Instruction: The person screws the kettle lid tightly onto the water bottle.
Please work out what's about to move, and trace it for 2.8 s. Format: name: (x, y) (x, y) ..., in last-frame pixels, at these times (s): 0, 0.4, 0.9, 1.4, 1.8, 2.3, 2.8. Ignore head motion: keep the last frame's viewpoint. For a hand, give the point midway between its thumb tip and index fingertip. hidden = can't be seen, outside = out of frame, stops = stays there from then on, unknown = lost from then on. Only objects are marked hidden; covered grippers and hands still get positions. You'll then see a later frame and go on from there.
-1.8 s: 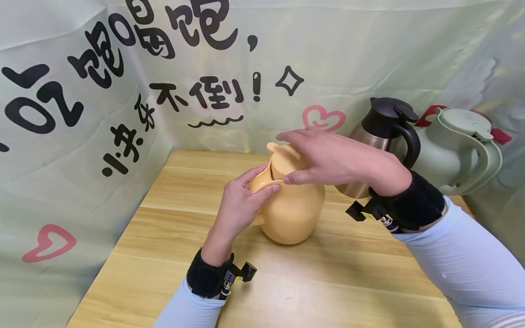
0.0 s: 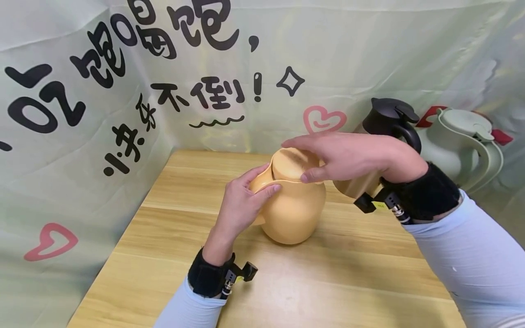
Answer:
right hand: (297, 161) (293, 161) (300, 171) (286, 169) (289, 166) (288, 163) unknown

